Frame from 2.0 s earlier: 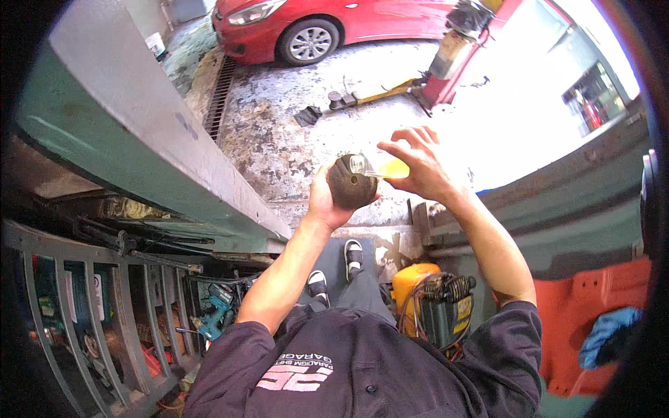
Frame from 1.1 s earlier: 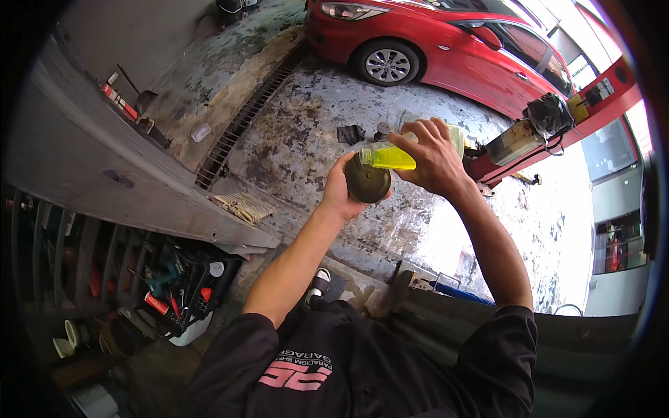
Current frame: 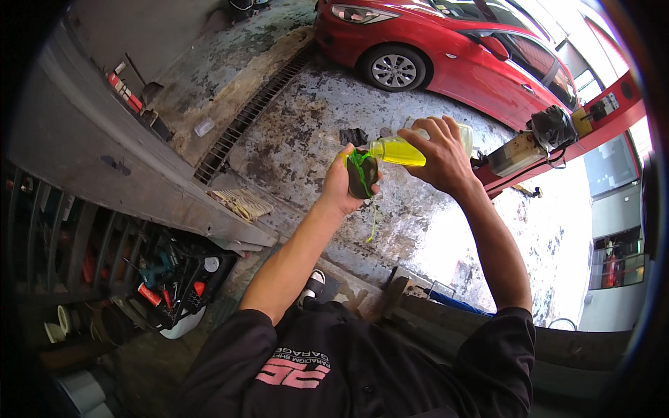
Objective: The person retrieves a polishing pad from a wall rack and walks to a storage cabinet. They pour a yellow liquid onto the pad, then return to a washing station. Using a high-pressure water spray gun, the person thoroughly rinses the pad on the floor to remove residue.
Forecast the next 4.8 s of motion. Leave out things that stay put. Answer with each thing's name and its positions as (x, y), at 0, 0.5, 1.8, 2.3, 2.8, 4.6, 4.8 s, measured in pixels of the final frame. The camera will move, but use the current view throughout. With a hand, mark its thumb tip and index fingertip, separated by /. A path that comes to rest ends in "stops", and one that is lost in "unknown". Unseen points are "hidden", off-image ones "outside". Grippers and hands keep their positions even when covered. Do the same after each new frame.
round yellow foam polishing pad: (362, 173) (363, 158) (370, 158) (371, 158) (371, 148) (374, 148) (369, 137)
left hand: (347, 145)/(366, 153) (347, 127)/(365, 140) (358, 127)/(368, 144) (360, 129)/(375, 144) (355, 127)/(376, 128) (369, 119)/(379, 132) (363, 117)/(372, 127)

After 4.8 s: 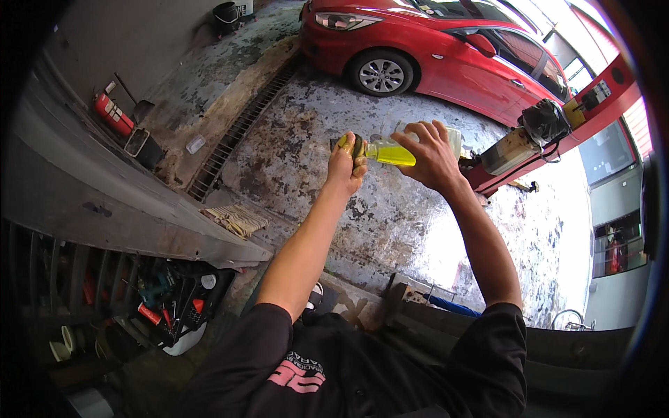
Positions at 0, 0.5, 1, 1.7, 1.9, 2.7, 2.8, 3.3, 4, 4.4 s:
round yellow foam polishing pad: (354, 150) (358, 153) (338, 160) (348, 153) (352, 156) (356, 170) (349, 168) (321, 181) (195, 287) (151, 361)
clear bottle of yellow liquid: (413, 148) (414, 148) (396, 153) (403, 154) (404, 154) (397, 151) (394, 150) (364, 169) (81, 300) (25, 256)
left hand: (347, 131)/(357, 140) (346, 134)/(359, 133) (332, 137)/(343, 142) (327, 138)/(357, 134) (336, 141)/(360, 141) (343, 143)/(361, 153) (336, 143)/(352, 155) (303, 159)/(318, 166) (177, 268)/(190, 270) (135, 354)/(141, 355)
right hand: (403, 166)/(394, 136) (403, 165)/(397, 136) (388, 169)/(383, 141) (393, 171)/(386, 143) (393, 172)/(386, 144) (388, 168)/(379, 140) (385, 165)/(378, 137) (353, 185)/(359, 145) (81, 345)/(54, 291) unknown

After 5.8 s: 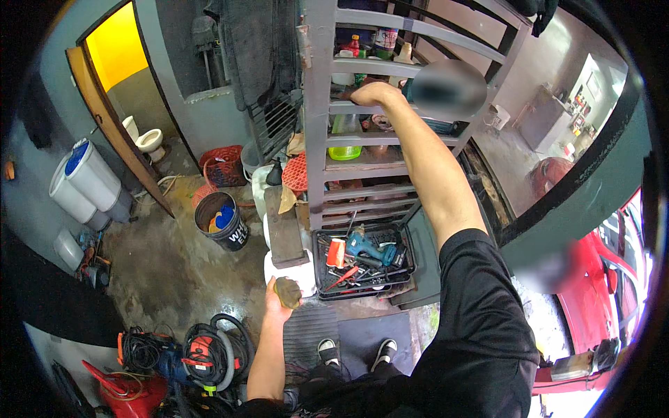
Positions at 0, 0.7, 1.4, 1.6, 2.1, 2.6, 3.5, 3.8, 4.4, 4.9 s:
round yellow foam polishing pad: (287, 292) (440, 313) (529, 223) (522, 202) (526, 170) (508, 132) (521, 108) (525, 113) (542, 121) (559, 132)
clear bottle of yellow liquid: (346, 132) (380, 160) hidden hidden hidden hidden hidden hidden hidden hidden
left hand: (270, 276)/(287, 280) (452, 292)/(445, 306) (525, 213)/(535, 221) (521, 191)/(526, 197) (522, 158)/(527, 166) (507, 123)/(508, 128) (519, 103)/(522, 106) (523, 108)/(526, 111) (541, 118)/(542, 121) (558, 128)/(560, 132)
right hand: (339, 95)/(358, 101) (444, 368)/(443, 368) (498, 366)/(495, 367) (519, 331)/(515, 333) (515, 315)/(514, 319) (547, 180)/(546, 180) (545, 145)/(544, 146) (548, 156)/(547, 158) (559, 155)/(558, 156) (563, 177)/(563, 179)

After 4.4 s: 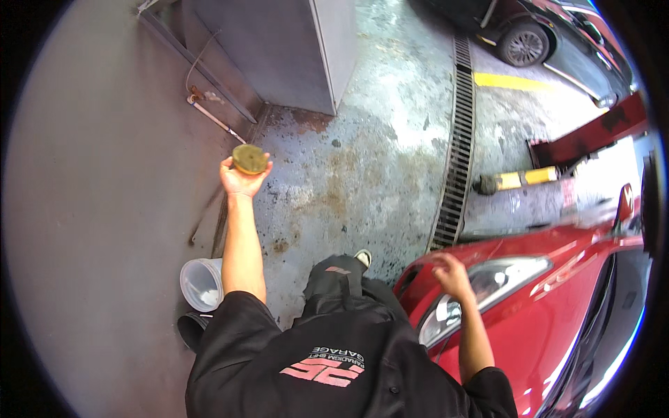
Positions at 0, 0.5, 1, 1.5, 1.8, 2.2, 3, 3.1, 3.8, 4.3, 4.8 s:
round yellow foam polishing pad: (250, 159) (350, 26) outside outside outside outside outside outside outside stops
left hand: (231, 156)/(248, 145) (328, 19)/(352, 16) outside outside outside outside outside outside outside stops
right hand: (436, 269)/(435, 258) (479, 207)/(483, 214) (480, 90)/(485, 98) outside (441, 4)/(444, 8) outside outside outside outside outside outside

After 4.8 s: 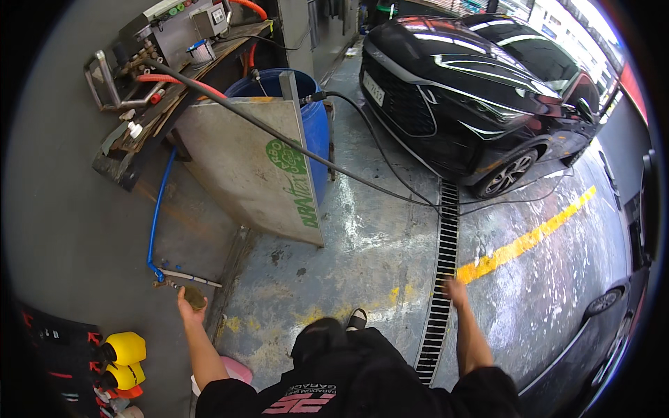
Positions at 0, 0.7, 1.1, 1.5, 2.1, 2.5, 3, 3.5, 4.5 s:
round yellow foam polishing pad: (194, 299) (154, 254) (150, 172) (220, 36) hidden hidden (215, 171) (282, 338) (293, 259)
black pressure washer spray gun: (313, 98) (297, 118) (275, 107) (305, 73) (385, 118) (412, 104) (393, 230) (356, 263) (412, 270)
left hand: (179, 286)/(188, 287) (160, 246)/(147, 243) (158, 164)/(137, 159) (221, 40)/(209, 21) (222, 49)/(208, 30) (232, 30)/(218, 27) (233, 179)/(211, 161) (282, 331)/(277, 330) (294, 256)/(287, 253)
right hand: (445, 280)/(443, 285) (296, 118)/(290, 114) (288, 106)/(278, 100) (330, 77)/(315, 63) (398, 121)/(392, 117) (421, 119)/(420, 114) (410, 236)/(394, 214) (362, 269)/(363, 257) (405, 273)/(406, 266)

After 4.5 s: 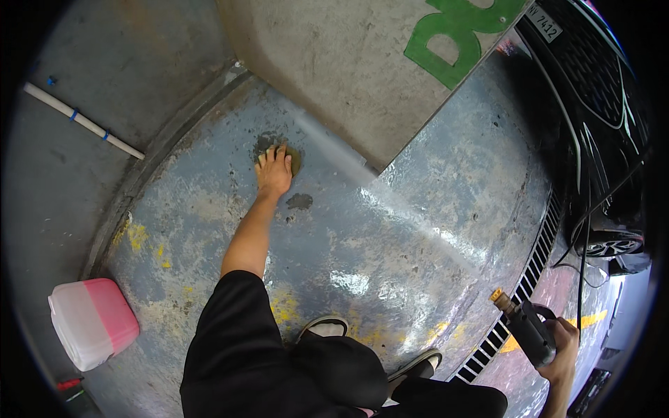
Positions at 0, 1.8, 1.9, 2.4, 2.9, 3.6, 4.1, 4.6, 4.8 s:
round yellow foam polishing pad: (286, 161) (295, 161) (299, 161) (299, 160) (297, 158) (294, 157) (295, 155) stops
black pressure washer spray gun: (533, 334) (463, 282) (450, 286) (456, 285) (458, 282) (461, 270) (460, 269) (453, 267) (442, 269)
left hand: (291, 156)/(283, 144) (299, 183)/(293, 164) (303, 181)/(295, 162) (302, 181)/(295, 161) (300, 179)/(294, 159) (298, 178)/(293, 159) (301, 177)/(294, 158) (303, 177)/(296, 158) (306, 176)/(298, 157)
right hand: (532, 343)/(544, 331) (484, 299)/(489, 288) (478, 299)/(482, 287) (479, 300)/(483, 289) (481, 297)/(485, 285) (478, 291)/(485, 279) (477, 291)/(484, 279) (471, 287)/(480, 274) (467, 289)/(472, 275)

